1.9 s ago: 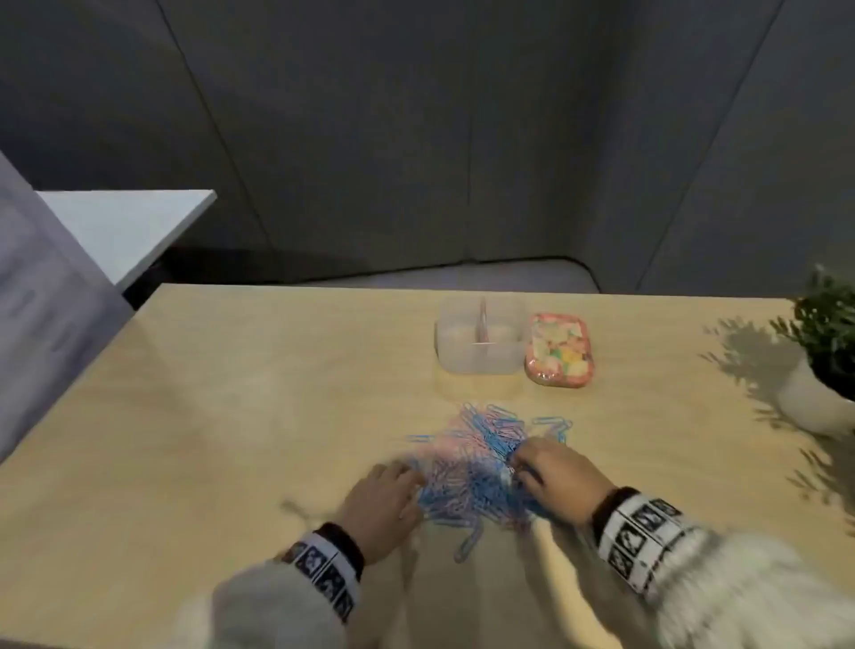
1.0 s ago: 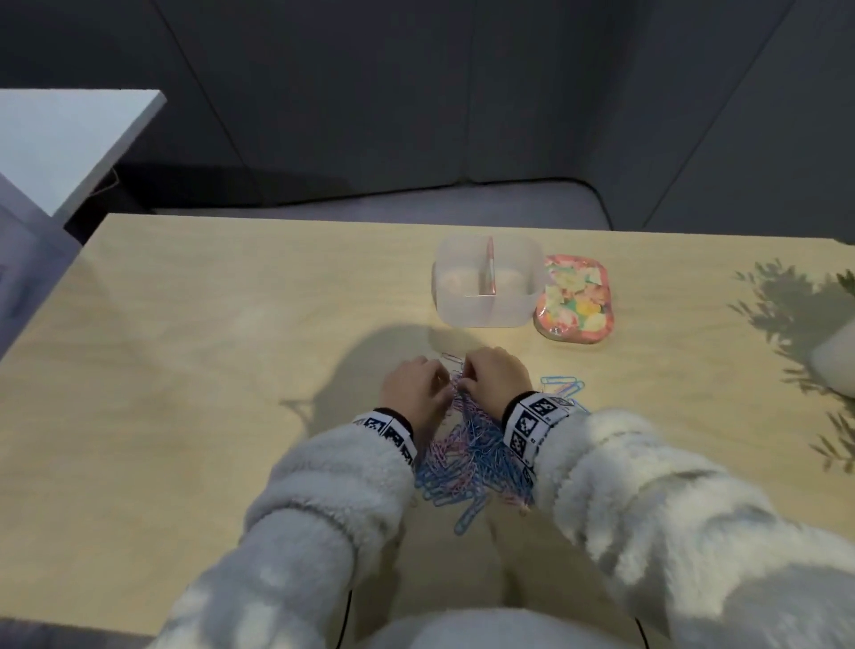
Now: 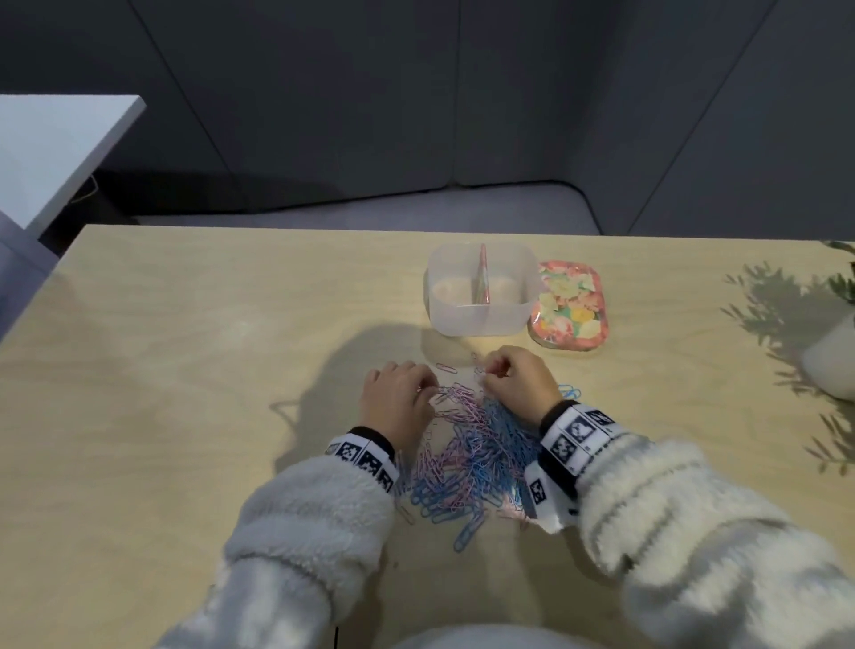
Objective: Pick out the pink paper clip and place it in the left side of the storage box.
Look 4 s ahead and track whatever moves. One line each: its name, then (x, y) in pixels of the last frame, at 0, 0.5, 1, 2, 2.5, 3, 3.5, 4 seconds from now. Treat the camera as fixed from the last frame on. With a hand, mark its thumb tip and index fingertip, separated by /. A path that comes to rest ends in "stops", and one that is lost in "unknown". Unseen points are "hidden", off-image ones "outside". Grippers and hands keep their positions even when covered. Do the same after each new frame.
blue paper clip: hidden hidden hidden hidden hidden (393, 398) (392, 400) (366, 389)
pink paper clip: (481, 371) (471, 380) (461, 389) (463, 281) hidden hidden hidden hidden
pink paper clip: (446, 368) (450, 369) (451, 388) (456, 321) (459, 285) hidden hidden hidden
left hand: (437, 380)/(435, 381) (462, 409)/(447, 360) (449, 390)/(449, 377) (438, 372)/(438, 370) (456, 280)/(454, 290) (382, 400)/(379, 400) (386, 394)/(379, 394) (417, 417)/(412, 413)
right hand: (488, 378)/(489, 380) (452, 406)/(475, 364) (465, 391)/(463, 388) (454, 266)/(455, 270) (486, 289)/(472, 289) (412, 412)/(406, 413) (400, 445)/(388, 438) (450, 403)/(461, 397)

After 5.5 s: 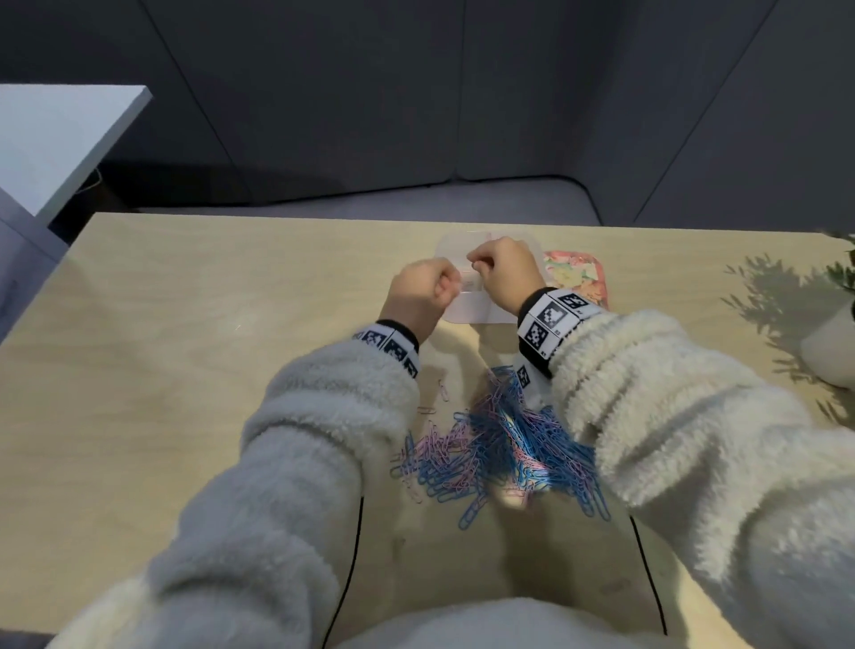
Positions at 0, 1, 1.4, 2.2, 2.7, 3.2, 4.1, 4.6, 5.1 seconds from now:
pink paper clip: hidden (423, 410) (420, 403) (419, 422) (419, 433) (471, 264) hidden hidden hidden
pink paper clip: hidden hidden hidden hidden hidden hidden hidden (487, 417) (479, 372)
left hand: (452, 286)/(455, 285) (414, 431)/(393, 446) (416, 414)/(414, 420) (392, 450)/(383, 437) (398, 428)/(396, 429) (398, 435)/(390, 434) (424, 406)/(426, 405) (455, 273)/(458, 274) (444, 429)/(444, 423)
right hand: (483, 262)/(470, 259) (451, 454)/(449, 452) (428, 414)/(411, 392) (427, 432)/(429, 407) (437, 430)/(429, 425) (481, 260)/(474, 267) (472, 445)/(467, 439) (489, 424)/(487, 416) (488, 376)/(485, 370)

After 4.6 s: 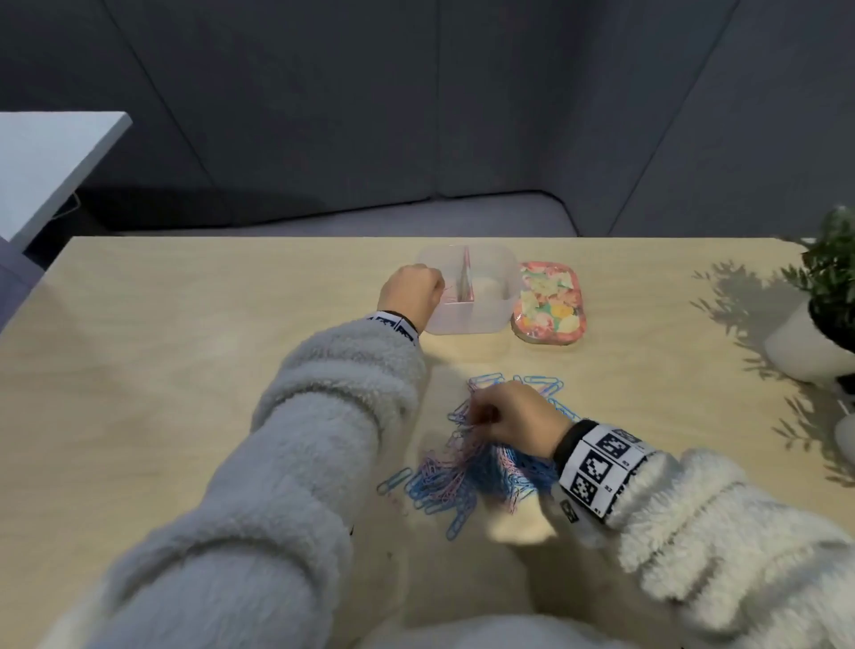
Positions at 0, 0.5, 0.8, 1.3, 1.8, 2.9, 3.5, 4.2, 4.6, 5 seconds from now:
blue paper clip: (394, 480) (394, 480) (394, 480) (394, 480) (394, 480) (378, 433) (365, 432) stops
pink paper clip: (470, 426) (461, 381) (440, 383) (445, 392) (437, 409) hidden hidden hidden hidden hidden
left hand: (434, 286)/(438, 287) (429, 440)/(429, 434) (453, 392)/(445, 385) (439, 392)/(437, 392) (445, 416)/(435, 408) (385, 445)/(380, 445) (398, 500)/(392, 498) (405, 452)/(409, 446) (411, 438)/(407, 440) (424, 428)/(413, 423)
right hand: (472, 432)/(470, 425) (470, 385)/(467, 379) (450, 387)/(449, 383) (463, 395)/(464, 392) (441, 414)/(438, 417) (442, 440)/(432, 440) (457, 457)/(453, 458) (442, 437)/(437, 436) (492, 406)/(478, 403) (472, 453)/(454, 445)

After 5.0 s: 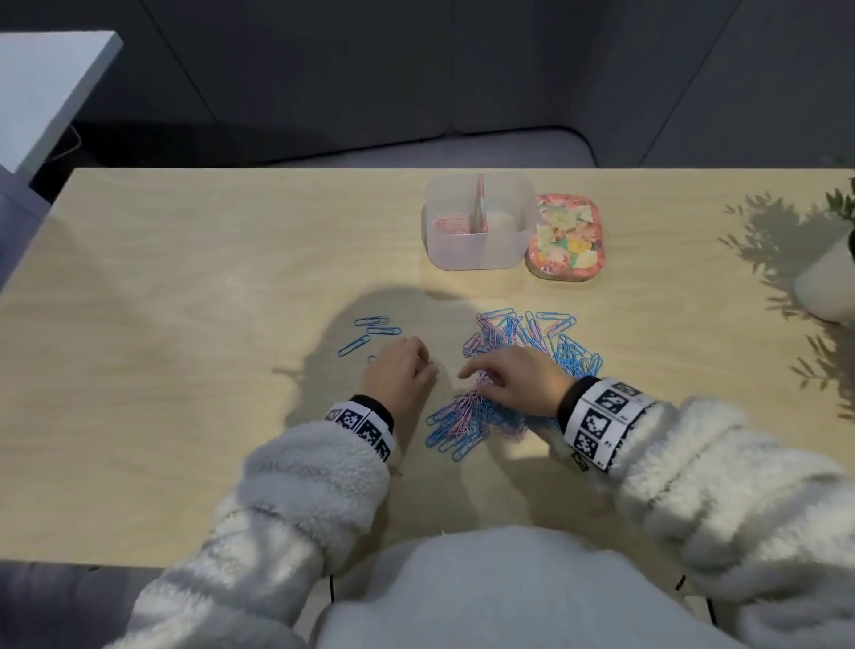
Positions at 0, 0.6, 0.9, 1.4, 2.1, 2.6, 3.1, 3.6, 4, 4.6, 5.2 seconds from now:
left hand: (434, 360)/(422, 356) (400, 363)/(410, 366) (417, 367)/(410, 363) (418, 354)/(414, 356) (447, 395)/(435, 397) (423, 372)/(417, 376) (425, 360)/(417, 364) (451, 361)/(452, 360) (456, 315)/(459, 326) (457, 338)/(448, 345) (447, 273)/(438, 278)
right hand: (480, 383)/(463, 377) (494, 346)/(498, 353) (482, 339)/(498, 356) (463, 392)/(471, 394) (462, 199)/(459, 206) (465, 287)/(447, 286) (479, 315)/(479, 316) (502, 308)/(497, 323) (499, 355)/(495, 355) (476, 301)/(480, 306) (477, 195)/(456, 189)

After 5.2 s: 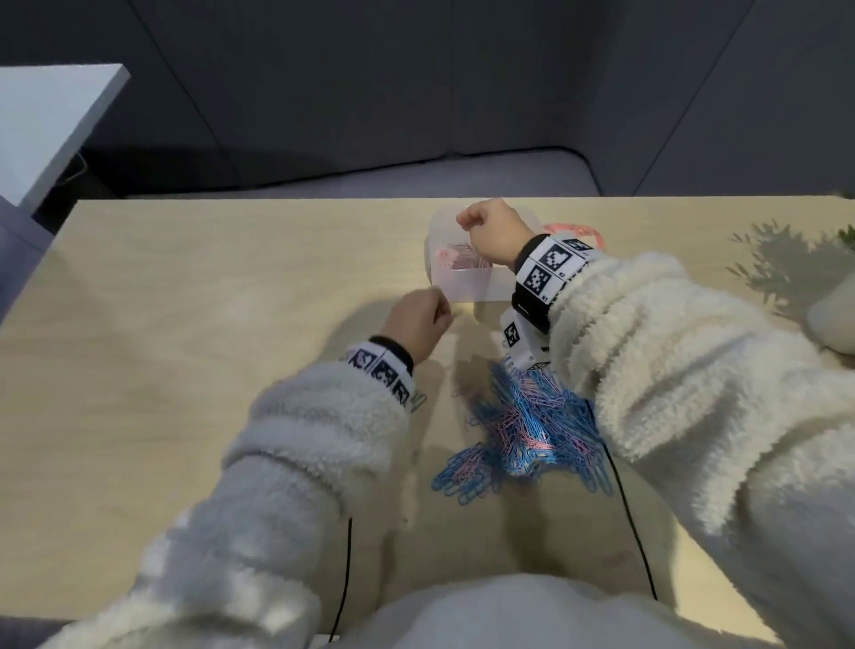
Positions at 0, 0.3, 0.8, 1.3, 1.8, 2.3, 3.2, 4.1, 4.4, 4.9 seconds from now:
blue paper clip: hidden hidden hidden (562, 349) (563, 350) (649, 373) stops
left hand: (452, 309)/(443, 314) (457, 235)/(459, 234) (454, 268)/(481, 249) (495, 393)/(503, 389) (515, 353)/(507, 350) (477, 332)/(473, 325) (494, 354)/(491, 352) (512, 353)/(509, 350) (511, 337)/(515, 352) (524, 359)/(524, 359)
right hand: (481, 230)/(459, 222) (535, 254)/(517, 251) (583, 355)/(555, 350) (593, 382)/(587, 386) (583, 375)/(583, 372) (564, 348)/(555, 355) (527, 367)/(520, 359) (541, 357)/(552, 363) (543, 354)/(552, 364) (549, 371)/(549, 355)

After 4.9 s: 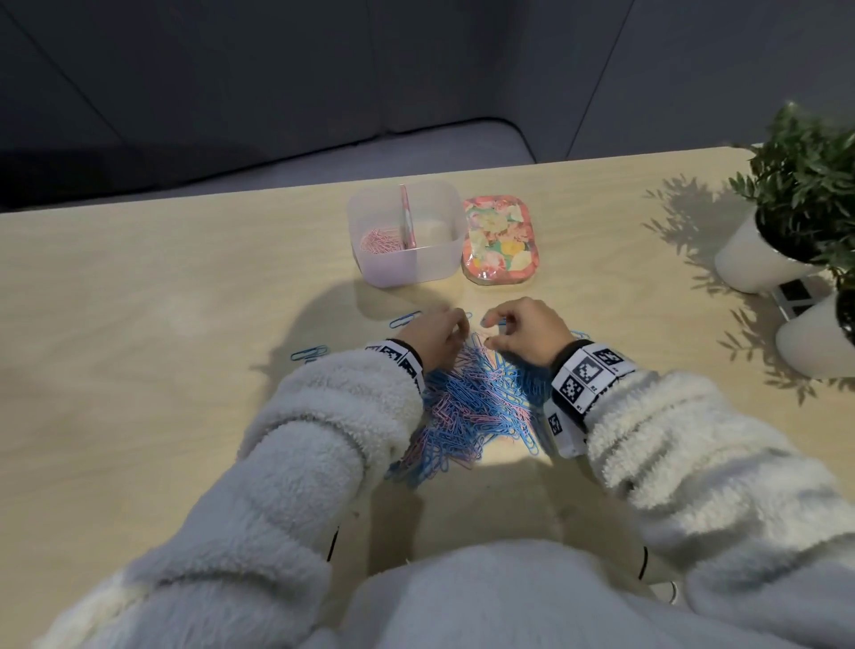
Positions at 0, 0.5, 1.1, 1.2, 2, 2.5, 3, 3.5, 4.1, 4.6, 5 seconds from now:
small bunch of pink paper clips: hidden hidden hidden hidden (508, 335) (476, 298) (441, 259) (393, 237) hidden hidden hidden
left hand: (460, 337)/(461, 336) (439, 330)/(439, 328) (453, 348)/(448, 346) (454, 352)/(449, 348) (451, 347)/(442, 336) (446, 338)/(445, 336) (418, 341)/(417, 338) (373, 252)/(376, 251) (402, 256)/(407, 262) (408, 370)/(401, 370) (406, 366)/(402, 368)
right hand: (486, 344)/(485, 329) (498, 331)/(498, 339) (518, 342)/(528, 349) (516, 341)/(524, 344) (494, 318)/(487, 324) (482, 351)/(485, 346) (437, 259)/(448, 264) (401, 212)/(377, 206) (506, 328)/(494, 332) (504, 338)/(509, 345) (469, 377)/(471, 376)

